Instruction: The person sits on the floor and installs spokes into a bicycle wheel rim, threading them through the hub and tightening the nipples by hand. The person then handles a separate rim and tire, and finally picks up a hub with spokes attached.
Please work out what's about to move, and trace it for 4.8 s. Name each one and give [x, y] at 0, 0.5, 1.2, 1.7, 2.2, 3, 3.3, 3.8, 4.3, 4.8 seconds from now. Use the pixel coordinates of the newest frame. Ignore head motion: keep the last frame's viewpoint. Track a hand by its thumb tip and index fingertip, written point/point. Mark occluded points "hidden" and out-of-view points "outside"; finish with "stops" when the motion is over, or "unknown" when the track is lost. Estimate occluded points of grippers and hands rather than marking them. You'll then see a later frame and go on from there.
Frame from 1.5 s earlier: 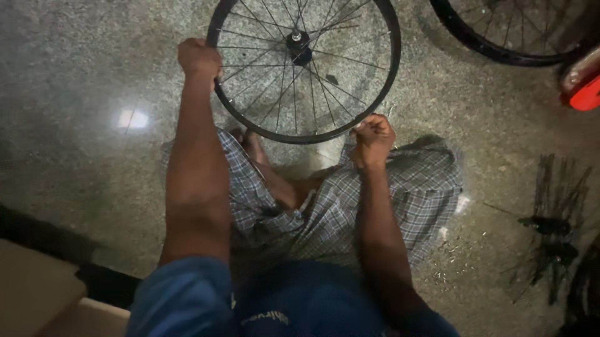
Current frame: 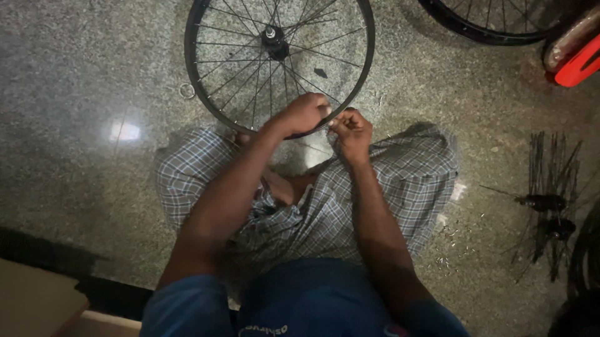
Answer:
black spoked bicycle wheel: [278, 45] [279, 45] [279, 43] [279, 44] [279, 45] [279, 44] [273, 42] [266, 52] [261, 56] [248, 50]
left hand: [330, 110]/[324, 116] [328, 111]/[322, 115] [325, 113]/[320, 116] [331, 110]/[320, 118] [325, 114]/[318, 118] [321, 115]/[316, 118] [314, 112]/[313, 110] [299, 125]/[300, 121] [300, 148]/[297, 138] [274, 69]/[278, 85]
right hand: [334, 121]/[336, 120] [334, 123]/[336, 122] [331, 124]/[335, 121] [331, 125]/[333, 122] [329, 126]/[333, 123] [326, 127]/[329, 124] [338, 116]/[336, 114] [346, 104]/[350, 93] [326, 120]/[327, 119] [318, 91]/[320, 71]

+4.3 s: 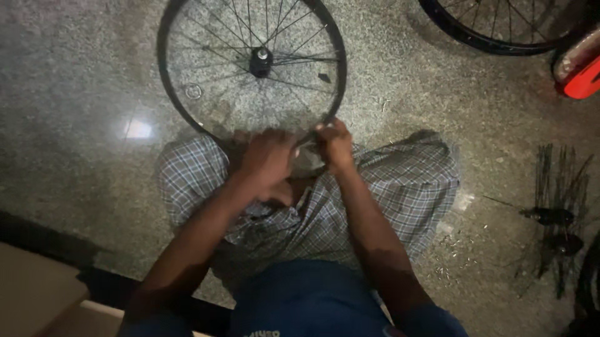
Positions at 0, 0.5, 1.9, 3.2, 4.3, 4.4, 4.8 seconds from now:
black spoked bicycle wheel: [253, 61] [240, 56] [242, 53] [241, 55] [246, 52] [246, 53] [253, 56]
left hand: [293, 153]/[289, 143] [267, 74]/[271, 89] [275, 79]/[279, 77] [266, 71]/[278, 73] [287, 77]/[279, 76] [283, 86]/[279, 84] [300, 134]/[288, 126]
right hand: [320, 124]/[321, 123] [310, 96]/[312, 77] [289, 72]/[290, 70] [296, 88]/[304, 91] [299, 104]/[298, 112] [299, 107]/[300, 115] [315, 104]/[314, 102]

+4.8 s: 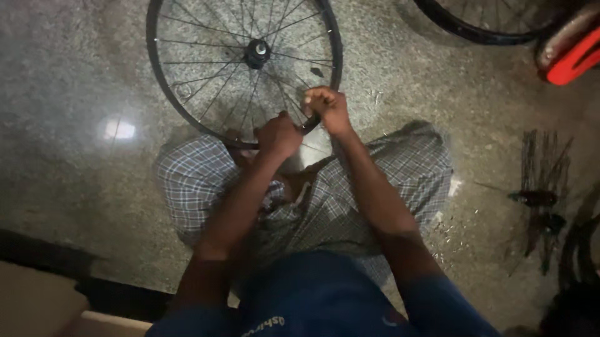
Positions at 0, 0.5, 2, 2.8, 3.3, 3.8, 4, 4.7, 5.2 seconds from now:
black spoked bicycle wheel: [247, 51] [257, 60] [253, 55] stops
left hand: [297, 129]/[284, 122] [309, 129]/[303, 124] [314, 100]/[303, 97] [313, 102]/[304, 102] [314, 101]/[304, 100] [312, 99]/[304, 99] [313, 98]/[303, 99] [313, 97]/[303, 99] [312, 106]/[301, 102]
right hand: [311, 99]/[309, 97] [376, 96]/[377, 88] [327, 124]/[327, 123] [321, 125]/[323, 124] [329, 123]/[328, 120] [320, 125]/[322, 123] stops

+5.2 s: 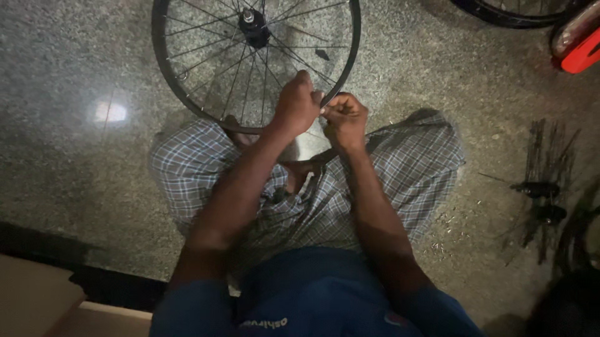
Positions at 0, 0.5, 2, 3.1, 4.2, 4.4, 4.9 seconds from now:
black spoked bicycle wheel: [256, 31] [257, 36] [262, 41] [260, 39] [263, 42] stops
left hand: [321, 90]/[310, 86] [321, 97]/[318, 102] [325, 105]/[322, 110] [327, 97]/[319, 99] [326, 103]/[319, 106] [326, 105]/[319, 107] [321, 111]/[318, 111]
right hand: [324, 108]/[330, 105] [324, 113]/[329, 110] [326, 119]/[330, 116] [329, 115]/[330, 110] [331, 116]/[333, 116] [335, 115]/[333, 114] [336, 115]/[334, 112]

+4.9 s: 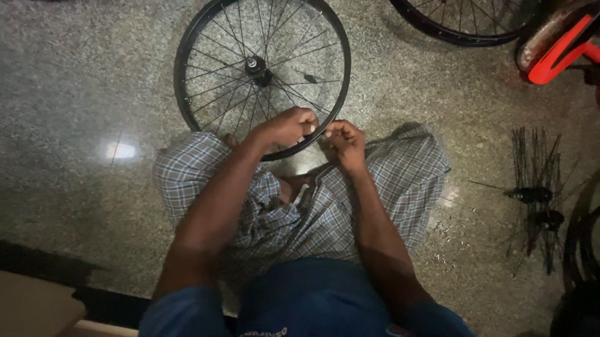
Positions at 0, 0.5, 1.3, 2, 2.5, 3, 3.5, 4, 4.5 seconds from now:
left hand: [315, 129]/[313, 130] [317, 129]/[315, 128] [304, 136]/[298, 130] [319, 119]/[315, 120] [321, 117]/[321, 122] [321, 116]/[321, 119] [321, 116]/[319, 120] stops
right hand: [330, 133]/[328, 130] [327, 135]/[327, 134] [303, 155]/[300, 154] [359, 122]/[348, 120] [344, 126]/[344, 121] [331, 131]/[330, 127] [326, 130]/[327, 129] stops

